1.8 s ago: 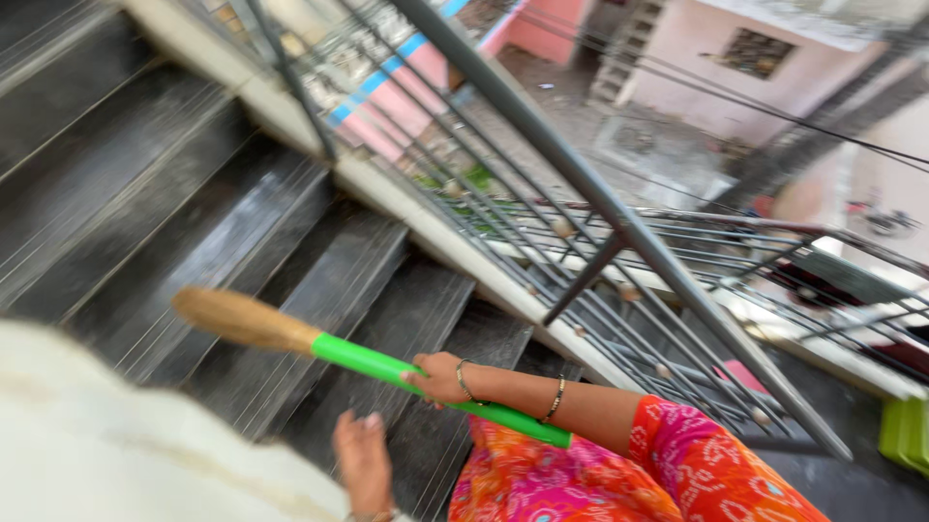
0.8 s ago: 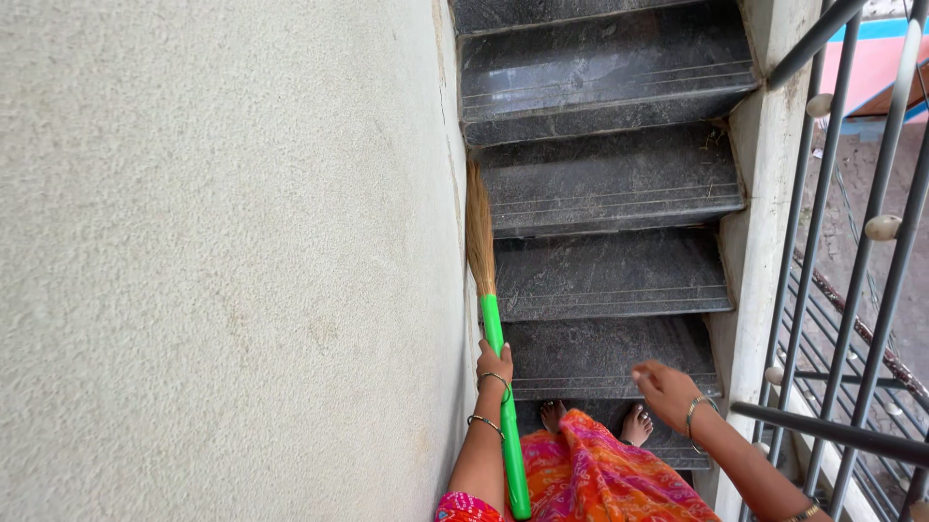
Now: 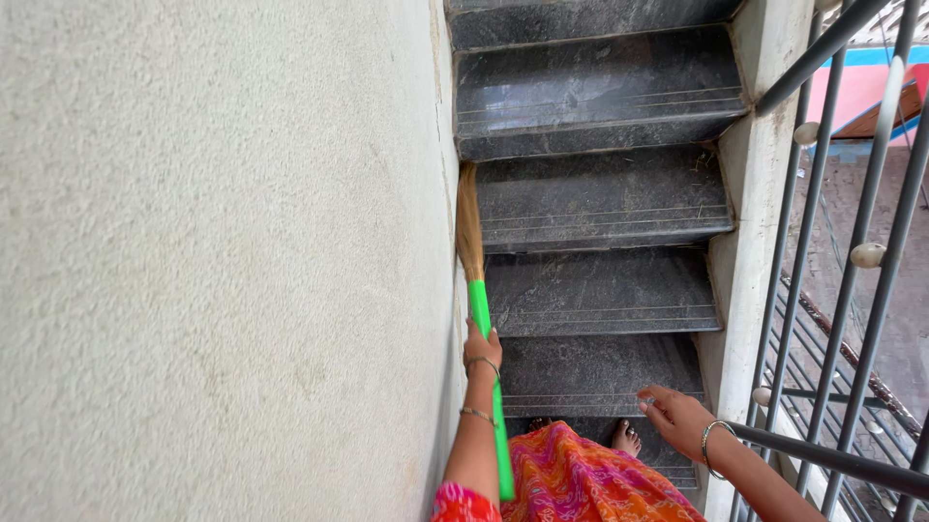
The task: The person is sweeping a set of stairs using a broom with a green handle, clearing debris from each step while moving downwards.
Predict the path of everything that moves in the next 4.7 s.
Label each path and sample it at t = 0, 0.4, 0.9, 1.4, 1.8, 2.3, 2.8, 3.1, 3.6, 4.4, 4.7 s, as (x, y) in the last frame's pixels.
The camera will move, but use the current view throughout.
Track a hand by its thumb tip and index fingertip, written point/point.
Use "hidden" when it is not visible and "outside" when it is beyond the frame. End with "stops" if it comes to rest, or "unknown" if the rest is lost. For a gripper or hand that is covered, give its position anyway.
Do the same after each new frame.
grass broom with green handle: (482, 322) (496, 329) (469, 301) (492, 336) (492, 301) (485, 343) (540, 337) (502, 320) (581, 293) (493, 321) (526, 334)
left hand: (494, 330)/(466, 316) (500, 361)/(479, 335) (480, 319)/(460, 298) (506, 359)/(480, 340) (498, 326)/(479, 302) (497, 369)/(476, 345) (544, 371)/(528, 339) (521, 341)/(486, 309) (584, 334)/(570, 289) (508, 344)/(483, 308) (528, 374)/(513, 327)
right hand: (645, 404)/(642, 397) (644, 409)/(642, 401) (655, 408)/(655, 399) (655, 414)/(653, 400) (656, 413)/(654, 400) (666, 397)/(661, 386) (675, 391)/(672, 381) (700, 405)/(698, 396) (702, 395)/(699, 386) (708, 407)/(706, 396) (706, 405)/(705, 396)

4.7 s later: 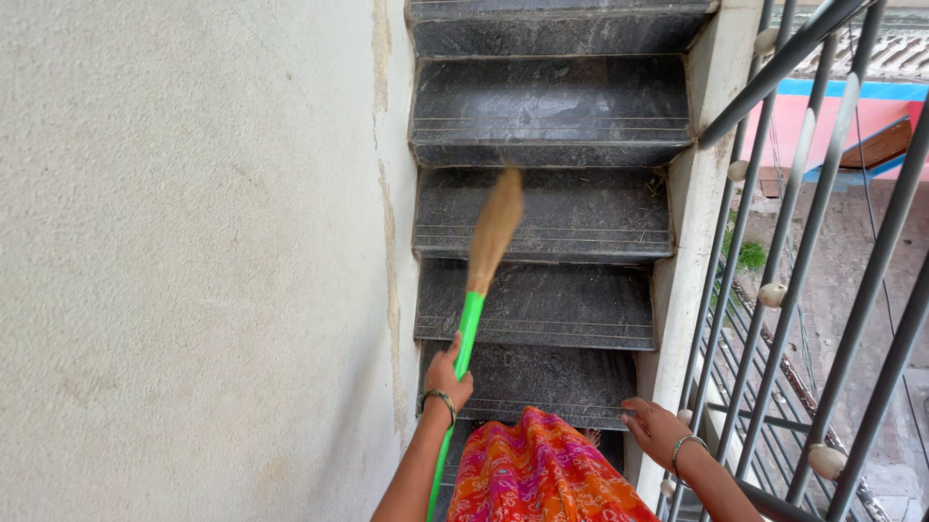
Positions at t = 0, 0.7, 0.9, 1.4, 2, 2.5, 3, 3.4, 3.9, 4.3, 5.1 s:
grass broom with green handle: (466, 336) (542, 294) (558, 293) (516, 266) (519, 281) (534, 264) (469, 331) (497, 375) (591, 404) (653, 398) (577, 365)
left hand: (464, 375)/(454, 328) (535, 325)/(533, 286) (538, 334)/(547, 293) (506, 297)/(514, 256) (486, 313)/(513, 278) (506, 296)/(530, 261) (433, 351)/(470, 324) (492, 392)/(498, 368) (588, 391)/(577, 366) (494, 348)/(485, 323) (430, 354)/(435, 345)
right hand: (624, 416)/(627, 408) (622, 418)/(624, 409) (626, 422)/(629, 413) (645, 438)/(645, 429) (651, 446)/(649, 436) (655, 457)/(657, 445) (631, 454)/(634, 443) (594, 439)/(596, 428) (590, 388)/(568, 404) (625, 417)/(643, 415) (585, 404)/(596, 410)

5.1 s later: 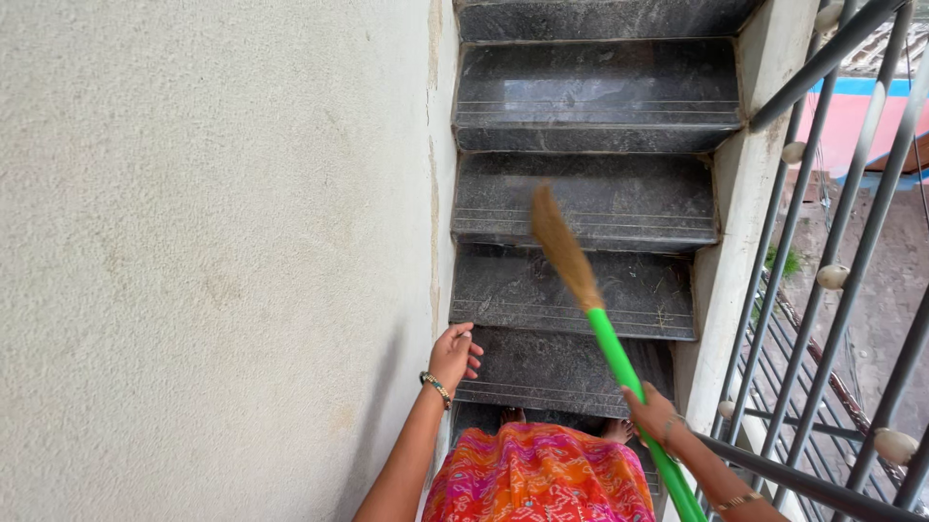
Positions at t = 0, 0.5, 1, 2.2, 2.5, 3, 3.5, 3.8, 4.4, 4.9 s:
grass broom with green handle: (613, 351) (608, 333) (582, 320) (523, 304) (598, 333) (622, 305) (600, 334) (614, 278) (584, 337) (613, 338)
left hand: (470, 332)/(474, 325) (504, 316)/(506, 335) (455, 357)/(449, 348) (467, 340)/(442, 319) (487, 337)/(464, 314) (488, 322)/(468, 296) (481, 326)/(449, 295) (484, 327)/(455, 296) (482, 324)/(455, 299) (479, 329)/(454, 304)
right hand: (621, 389)/(631, 395) (617, 387)/(632, 391) (585, 345)/(604, 347) (533, 329)/(543, 323) (582, 352)/(588, 365) (613, 324)/(623, 331) (583, 341)/(573, 351) (597, 294)/(589, 306) (570, 345)/(559, 351) (609, 337)/(583, 343)

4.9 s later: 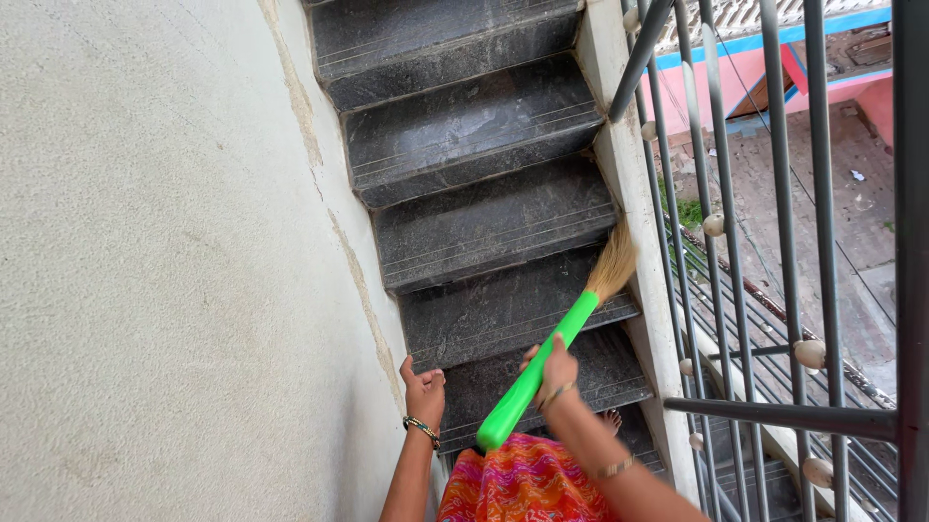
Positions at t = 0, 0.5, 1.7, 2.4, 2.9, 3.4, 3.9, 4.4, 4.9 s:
grass broom with green handle: (563, 334) (562, 311) (621, 426) (659, 471) (614, 400) (540, 339) (514, 300) (564, 326) (677, 330)
left hand: (440, 370)/(410, 355) (443, 374)/(413, 357) (483, 366)/(456, 342) (525, 364)/(499, 339) (485, 358)/(455, 344) (474, 389)/(439, 386) (446, 435)/(412, 436) (460, 423)/(428, 418) (502, 382)/(474, 367)
right hand: (559, 334)/(539, 349) (556, 317)/(544, 331) (613, 418)/(607, 424) (667, 513)/(677, 504) (661, 471)/(668, 446) (548, 357)/(558, 343) (518, 312)/(531, 312) (565, 340)/(577, 340) (674, 357)/(688, 367)

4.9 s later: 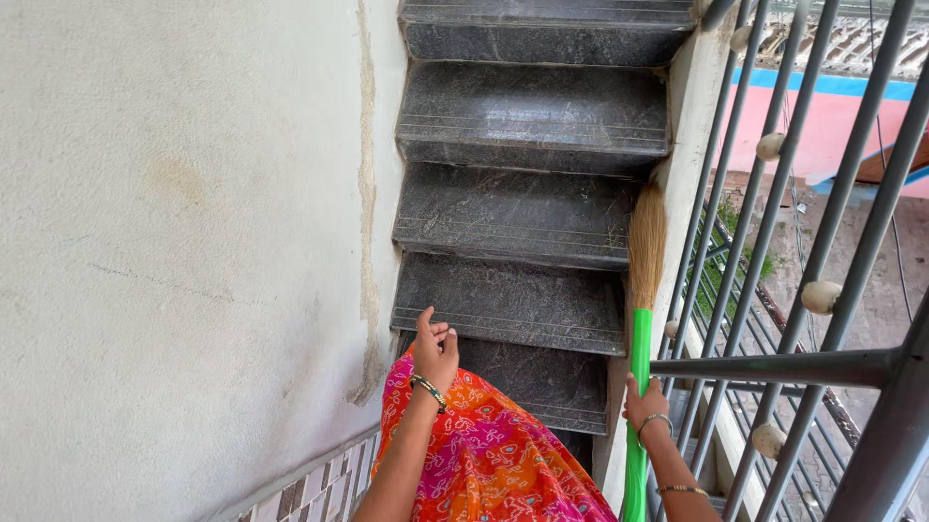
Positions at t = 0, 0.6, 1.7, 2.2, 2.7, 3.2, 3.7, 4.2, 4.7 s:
grass broom with green handle: (640, 348) (641, 340) (639, 335) (614, 337) (595, 318) (623, 293) (606, 294) (566, 295) (571, 244)
left hand: (451, 331)/(430, 308) (428, 344)/(407, 322) (440, 338)/(419, 318) (460, 330)/(440, 309) (474, 308)/(455, 287) (487, 300)/(467, 277) (500, 307)/(483, 283) (486, 303)/(466, 279) (452, 310)/(430, 289)
right hand: (626, 372)/(637, 386) (625, 351)/(646, 361) (627, 356)/(643, 367) (612, 362)/(630, 364) (591, 336)/(607, 340) (608, 312)/(626, 316) (599, 323)/(619, 324) (563, 318)/(581, 306) (577, 273)/(594, 263)

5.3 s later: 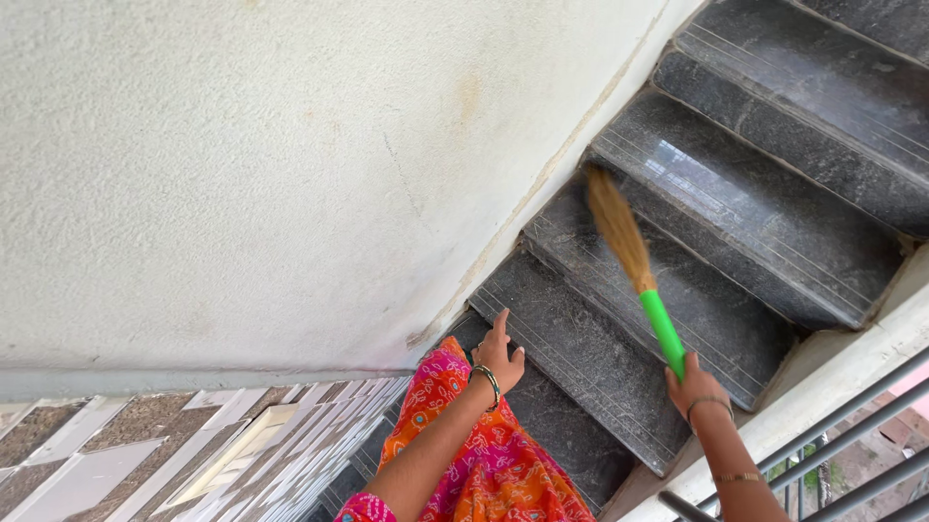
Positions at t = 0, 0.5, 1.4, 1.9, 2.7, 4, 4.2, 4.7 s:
grass broom with green handle: (663, 325) (629, 338) (610, 300) (611, 414) (532, 397) (668, 443) (641, 429) (642, 401)
left hand: (519, 351)/(504, 309) (514, 354)/(498, 315) (509, 368)/(493, 338) (539, 385)/(530, 358) (525, 392)/(513, 392) (631, 468)/(643, 430) (607, 458)/(617, 421) (608, 432)/(620, 397)
right hand: (667, 368)/(685, 358) (640, 377)/(654, 363) (602, 359)/(625, 320) (613, 508)/(633, 446) (520, 457)/(544, 420) outside outside (883, 491)/(887, 481)

